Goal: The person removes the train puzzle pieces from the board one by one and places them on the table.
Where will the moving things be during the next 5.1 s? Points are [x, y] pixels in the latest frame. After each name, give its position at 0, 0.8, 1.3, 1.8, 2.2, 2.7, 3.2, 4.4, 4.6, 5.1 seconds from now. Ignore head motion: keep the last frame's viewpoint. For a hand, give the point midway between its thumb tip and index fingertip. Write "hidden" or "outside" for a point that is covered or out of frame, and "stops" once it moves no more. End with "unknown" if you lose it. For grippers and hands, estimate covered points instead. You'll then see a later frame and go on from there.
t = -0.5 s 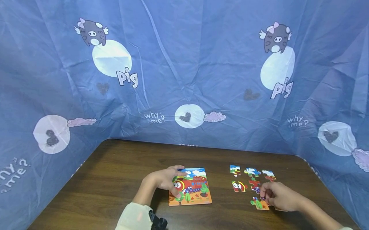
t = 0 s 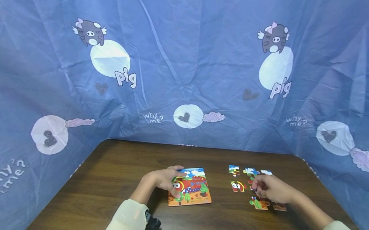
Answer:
corner puzzle piece with green tree: [175, 197] [179, 190] [180, 190] [181, 189] [182, 190] [182, 191] [185, 194] [190, 195] [195, 192] [211, 185]
right hand: [250, 188] [215, 178] [201, 178] [189, 183] [184, 185] [182, 185] [187, 189] [191, 184] [194, 180] [210, 174]

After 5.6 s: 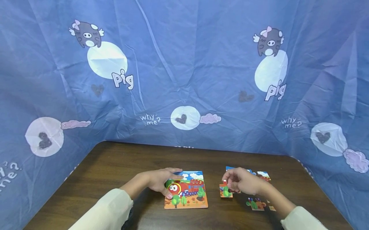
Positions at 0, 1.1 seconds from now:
corner puzzle piece with green tree: [226, 191] [238, 205]
right hand: [223, 180] [232, 193]

